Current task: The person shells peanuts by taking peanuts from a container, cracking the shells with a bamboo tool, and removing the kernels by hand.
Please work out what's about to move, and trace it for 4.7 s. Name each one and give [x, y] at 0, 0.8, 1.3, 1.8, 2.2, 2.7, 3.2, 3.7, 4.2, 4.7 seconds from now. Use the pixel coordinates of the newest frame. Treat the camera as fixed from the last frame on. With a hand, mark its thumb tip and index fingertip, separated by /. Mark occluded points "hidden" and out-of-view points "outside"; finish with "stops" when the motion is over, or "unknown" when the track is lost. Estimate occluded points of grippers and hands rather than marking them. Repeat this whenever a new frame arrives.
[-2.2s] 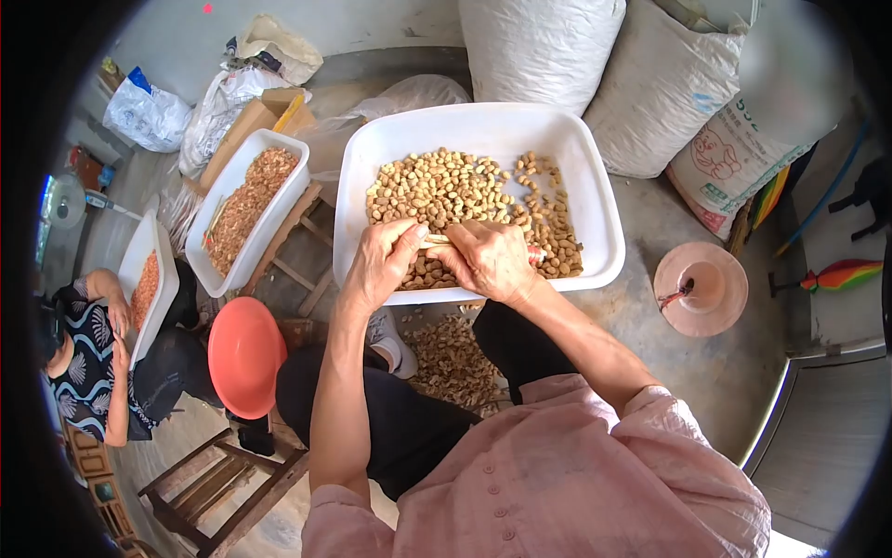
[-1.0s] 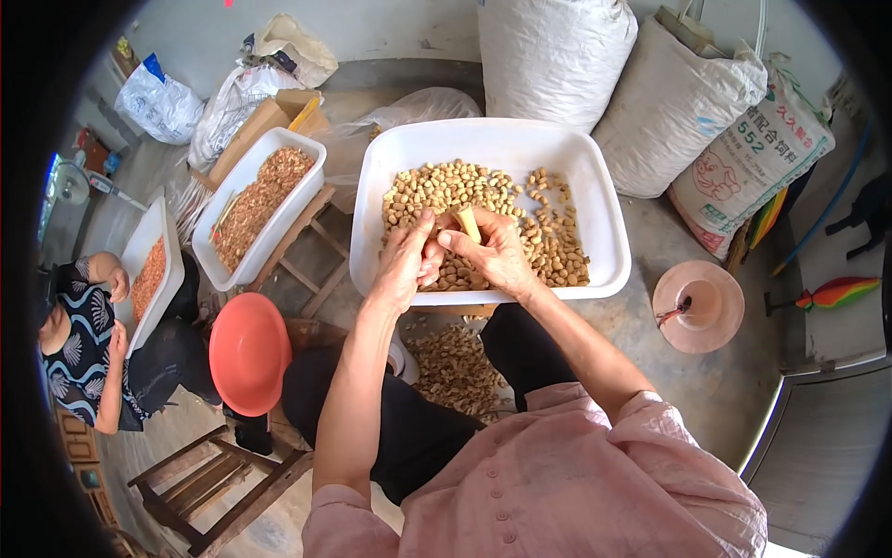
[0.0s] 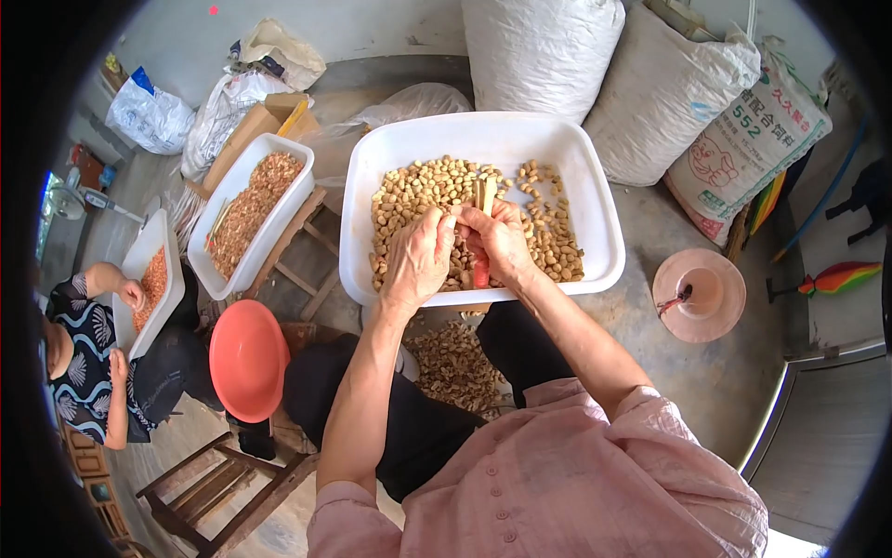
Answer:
bamboo peanut cracker with red end: [484, 218] [478, 219] [473, 211] [466, 216] [464, 211] [497, 210] [478, 218] [463, 240] [452, 282] [480, 237]
left hand: [449, 221]/[438, 229] [441, 218]/[441, 232] [440, 218]/[439, 230] [426, 214]/[433, 226] [427, 220]/[426, 225] [430, 255]/[431, 236] [429, 260]/[429, 242] [384, 256]/[401, 247] [426, 274]/[438, 268] [434, 248]/[445, 262]
right hand: [459, 209]/[462, 221] [448, 207]/[444, 214] [444, 202]/[446, 213] [438, 204]/[435, 215] [435, 206]/[436, 222] [469, 204]/[469, 211] [463, 216]/[468, 213] [448, 248]/[451, 239] [448, 287]/[433, 270] [447, 245]/[442, 249]

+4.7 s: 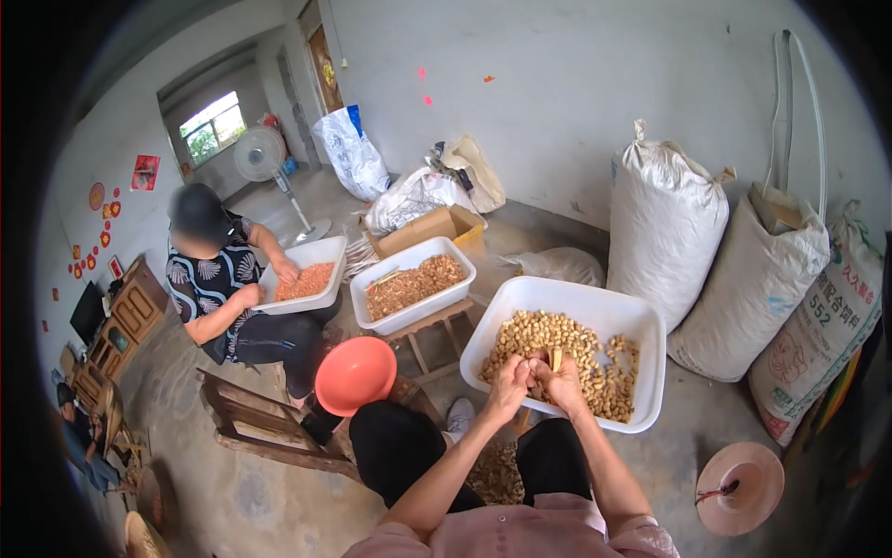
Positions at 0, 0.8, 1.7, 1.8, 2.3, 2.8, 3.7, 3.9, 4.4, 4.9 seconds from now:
left hand: [526, 362]/[529, 374] [537, 361]/[534, 363] [539, 353]/[539, 366] [538, 353]/[538, 367] [531, 353]/[540, 366] [534, 350]/[542, 360] [541, 358]/[540, 363] [537, 360]/[539, 370] stops
right hand: [533, 361]/[530, 362] [544, 355]/[541, 361] [545, 357]/[538, 362] [544, 356]/[537, 360] [542, 360]/[541, 356] [545, 355]/[544, 355] [552, 356]/[547, 360] [547, 359]/[542, 362] stops

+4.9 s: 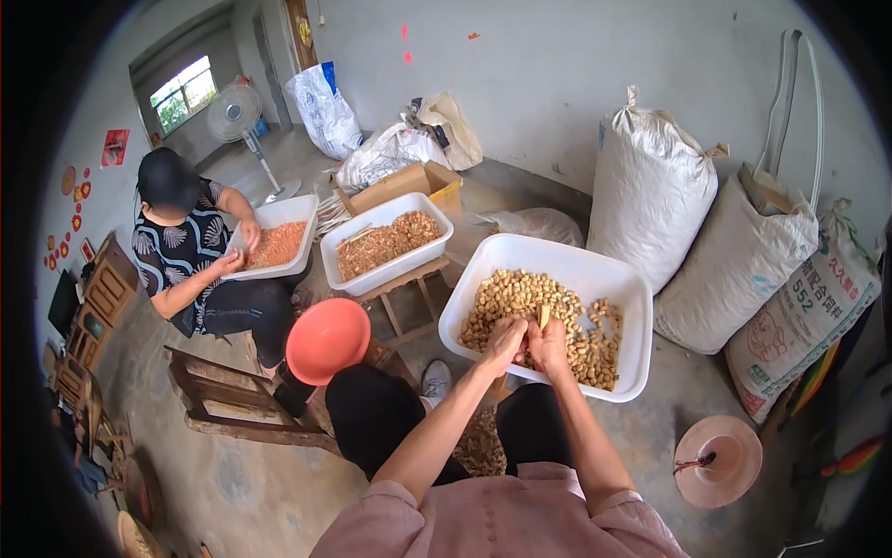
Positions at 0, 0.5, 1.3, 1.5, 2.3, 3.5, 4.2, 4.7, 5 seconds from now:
left hand: [524, 322]/[525, 334] [524, 318]/[526, 328] [521, 317]/[519, 326] [521, 319]/[521, 322] [524, 314]/[523, 317] [508, 298]/[510, 299] [514, 315]/[515, 319] stops

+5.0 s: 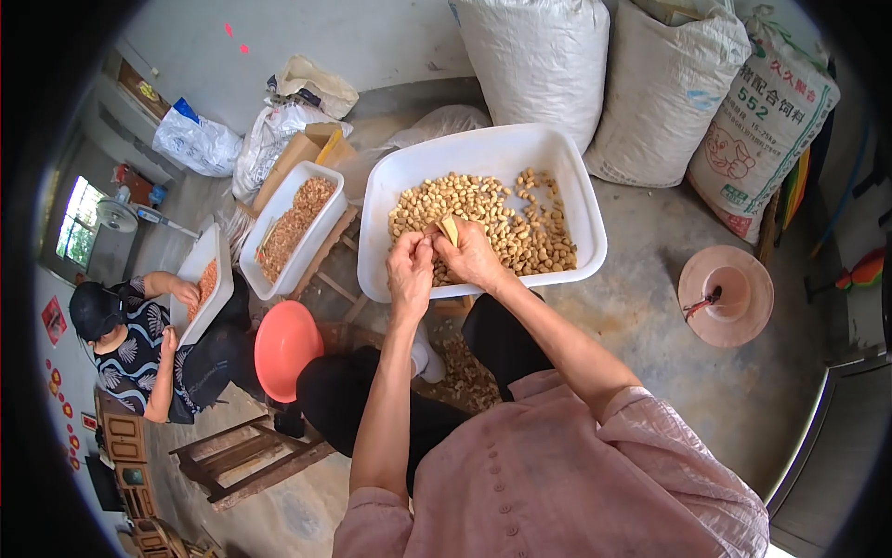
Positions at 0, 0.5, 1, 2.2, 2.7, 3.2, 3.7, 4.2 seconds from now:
bamboo peanut cracker with red end: [452, 233] [443, 240] [448, 235] [453, 232] [448, 237] [454, 224] [443, 228] [461, 205]
left hand: [425, 239]/[430, 242] [425, 241]/[432, 240] [426, 234]/[435, 236] [422, 235]/[434, 233] [414, 222]/[432, 226] [413, 256]/[412, 275] [428, 259]/[426, 264] [442, 247]/[443, 246]
right hand: [439, 239]/[432, 235] [434, 243]/[442, 236] [439, 240]/[446, 234] [440, 236]/[437, 231] [430, 236]/[425, 233] [431, 217]/[437, 223] [430, 235]/[448, 244] [458, 201]/[460, 220]

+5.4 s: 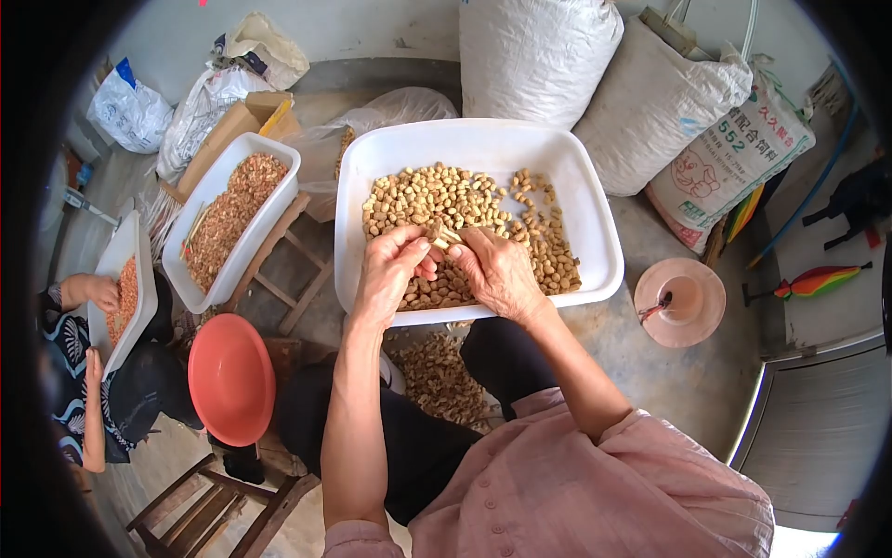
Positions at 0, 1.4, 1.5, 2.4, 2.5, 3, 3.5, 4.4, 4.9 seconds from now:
bamboo peanut cracker with red end: [450, 239] [453, 266] [454, 266] [457, 264] [456, 260] [455, 252] stops
left hand: [425, 240]/[438, 238] [405, 264]/[415, 253] [412, 264]/[423, 248] [438, 267]/[442, 256] [434, 264]/[441, 252] [420, 252]/[430, 234] [421, 258]/[436, 237] [429, 255]/[434, 229] [428, 253]/[437, 236]
right hand: [455, 249]/[465, 246] [442, 280]/[464, 269] [442, 278]/[466, 271] [446, 275]/[467, 270] [446, 271]/[466, 266] [447, 263]/[468, 258] [448, 265]/[466, 260] [448, 263]/[464, 253] [449, 262]/[470, 258]

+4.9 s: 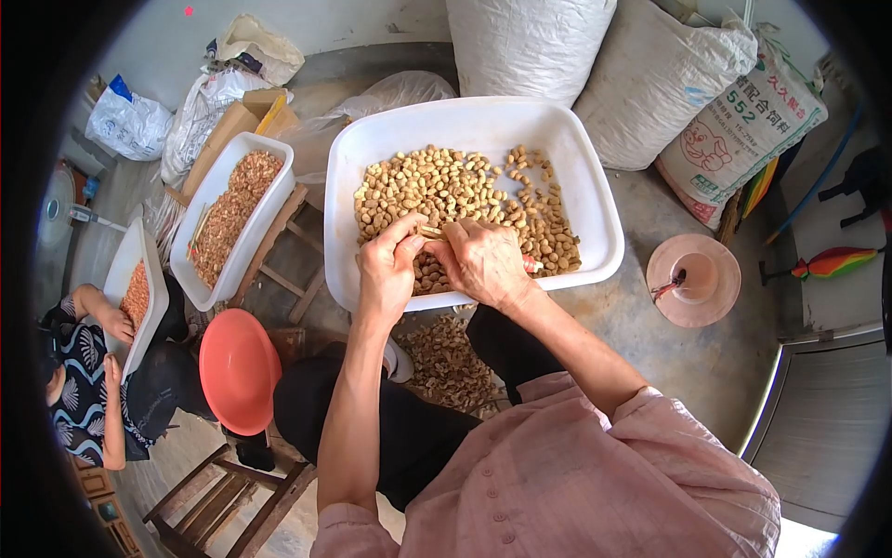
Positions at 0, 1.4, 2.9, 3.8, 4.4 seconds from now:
bamboo peanut cracker with red end: [440, 234] [438, 219] [453, 205] [466, 198] [467, 210]
left hand: [413, 239]/[421, 220] [410, 214]/[414, 209] [416, 201]/[419, 216] [422, 198]/[439, 226] [389, 194]/[401, 207]
right hand: [432, 247]/[454, 242] [416, 233]/[416, 234] [431, 219]/[435, 223] [445, 198]/[440, 211] [435, 219]/[433, 227]

